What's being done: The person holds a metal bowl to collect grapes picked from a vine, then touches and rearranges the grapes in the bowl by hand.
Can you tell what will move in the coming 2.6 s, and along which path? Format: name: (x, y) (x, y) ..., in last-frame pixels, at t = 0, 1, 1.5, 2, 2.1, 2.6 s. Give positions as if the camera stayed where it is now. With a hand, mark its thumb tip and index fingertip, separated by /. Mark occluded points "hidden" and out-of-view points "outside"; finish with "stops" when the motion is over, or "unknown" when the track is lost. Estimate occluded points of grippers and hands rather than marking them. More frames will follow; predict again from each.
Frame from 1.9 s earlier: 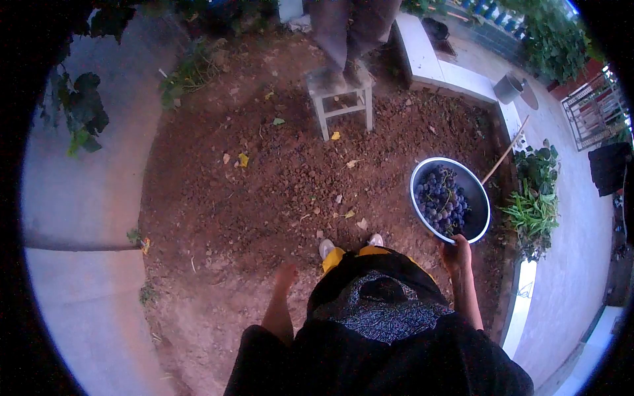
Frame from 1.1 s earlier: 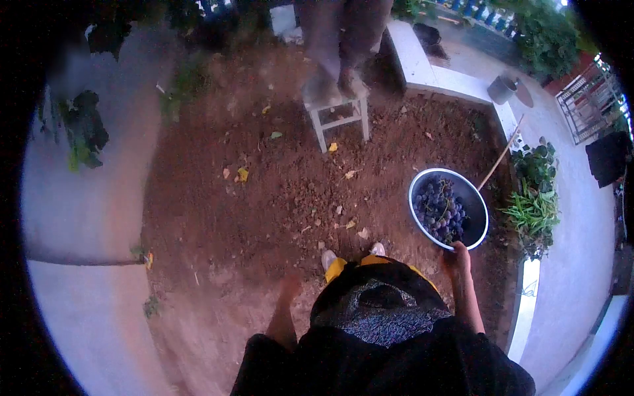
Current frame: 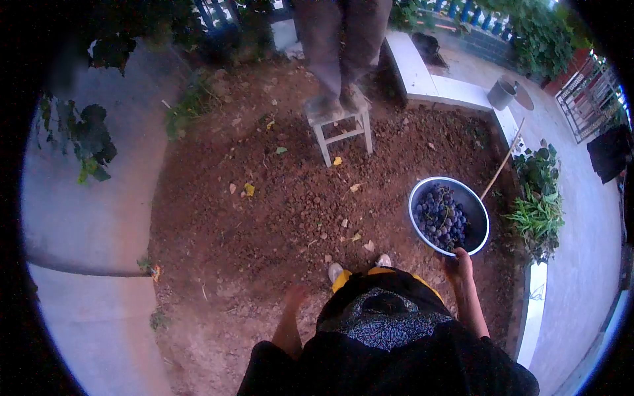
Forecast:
metal bowl of grapes: (449, 217) (447, 219) (449, 194) (446, 157) (440, 158) (435, 173)
left hand: (305, 293)/(304, 287) (304, 289)/(305, 291) (305, 289)/(303, 286) (303, 273)/(302, 269) (315, 261)/(316, 256) (466, 267)/(481, 284)
right hand: (455, 250)/(445, 250) (452, 251)/(444, 249) (456, 230)/(451, 229) (453, 201)/(449, 201) (450, 204)/(445, 202) (443, 223)/(436, 217)

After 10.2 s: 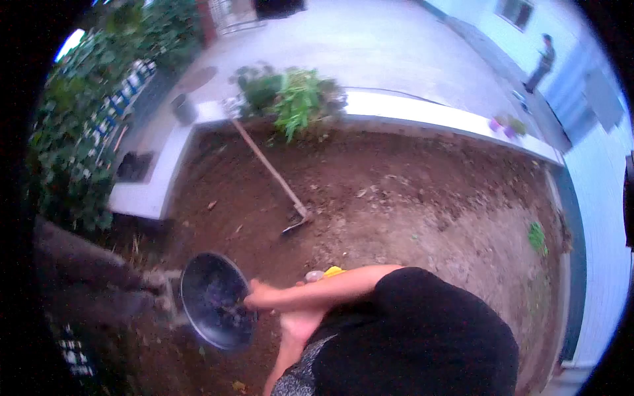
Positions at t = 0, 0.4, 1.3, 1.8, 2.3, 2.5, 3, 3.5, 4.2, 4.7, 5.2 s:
metal bowl of grapes: (218, 301) (212, 315) (210, 335) (211, 335) (212, 335) (214, 334) (214, 333) (215, 333) (216, 334) (216, 335) (183, 300)
left hand: (285, 287)/(301, 280) (268, 291)/(285, 284) (259, 299)/(271, 289) (262, 298)/(277, 285) (262, 303)/(283, 287) (266, 301)/(279, 291) (269, 300)/(280, 289) (275, 297)/(286, 287) (274, 297)/(284, 287) (272, 299)/(290, 281) (229, 366)/(231, 349)
right hand: (247, 304)/(251, 293) (239, 313)/(240, 304) (236, 324)/(232, 318) (238, 324)/(234, 319) (240, 325)/(236, 320) (242, 324)/(238, 321) (241, 324)/(239, 318) (243, 323)/(241, 320) (242, 324)/(240, 318) (244, 325)/(240, 319) (221, 294)/(218, 292)

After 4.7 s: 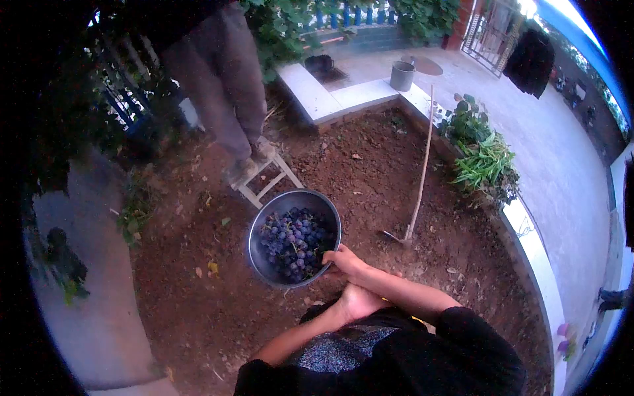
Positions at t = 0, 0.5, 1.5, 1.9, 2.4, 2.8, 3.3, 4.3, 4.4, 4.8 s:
metal bowl of grapes: (294, 239) (312, 196) (315, 207) (317, 212) (314, 213) (316, 213) (315, 213) (310, 189) (304, 183) (299, 204)
left hand: (366, 267)/(392, 271) (345, 280)/(355, 270) unknown
right hand: (324, 257)/(323, 250) (345, 225)/(342, 222) unknown

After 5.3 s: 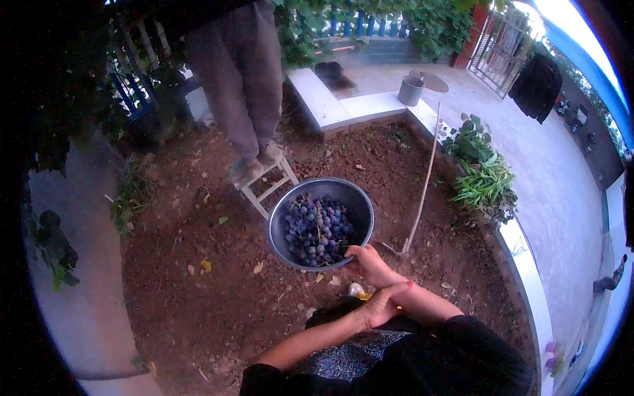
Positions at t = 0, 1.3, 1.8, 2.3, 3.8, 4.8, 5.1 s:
metal bowl of grapes: (321, 224) (320, 229) (320, 228) (320, 229) (320, 227) (318, 210) (320, 199)
right hand: (348, 251)/(345, 250) (350, 255)/(342, 255) (351, 254)/(344, 253) (351, 255)/(345, 255) (350, 254)/(343, 254) (346, 241)/(340, 240) (348, 234)/(342, 232)

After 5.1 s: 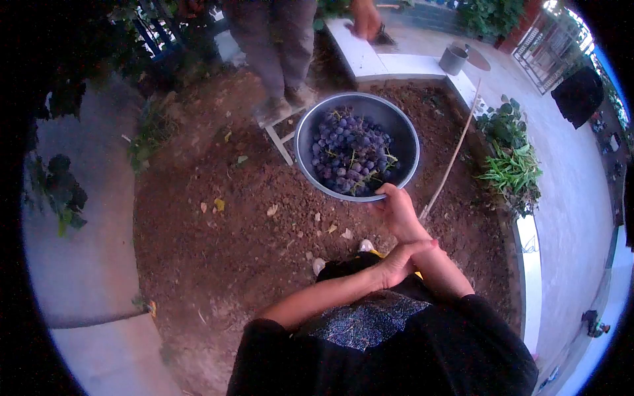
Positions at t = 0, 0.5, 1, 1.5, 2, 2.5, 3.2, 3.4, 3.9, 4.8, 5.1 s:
metal bowl of grapes: (357, 147) (374, 148) (376, 144) (357, 153) (348, 172) stops
left hand: (429, 240)/(437, 243) (380, 234)/(378, 230) (412, 247)/(409, 232) (418, 246)/(424, 246) (411, 250)/(414, 246) (407, 248)/(418, 242) (403, 251)/(419, 246) stops
right hand: (381, 188)/(374, 185) (402, 183)/(401, 185) (409, 181)/(408, 184) (393, 190)/(392, 193) (381, 204)/(380, 206) (379, 204)/(376, 202) (375, 202)/(371, 200) stops

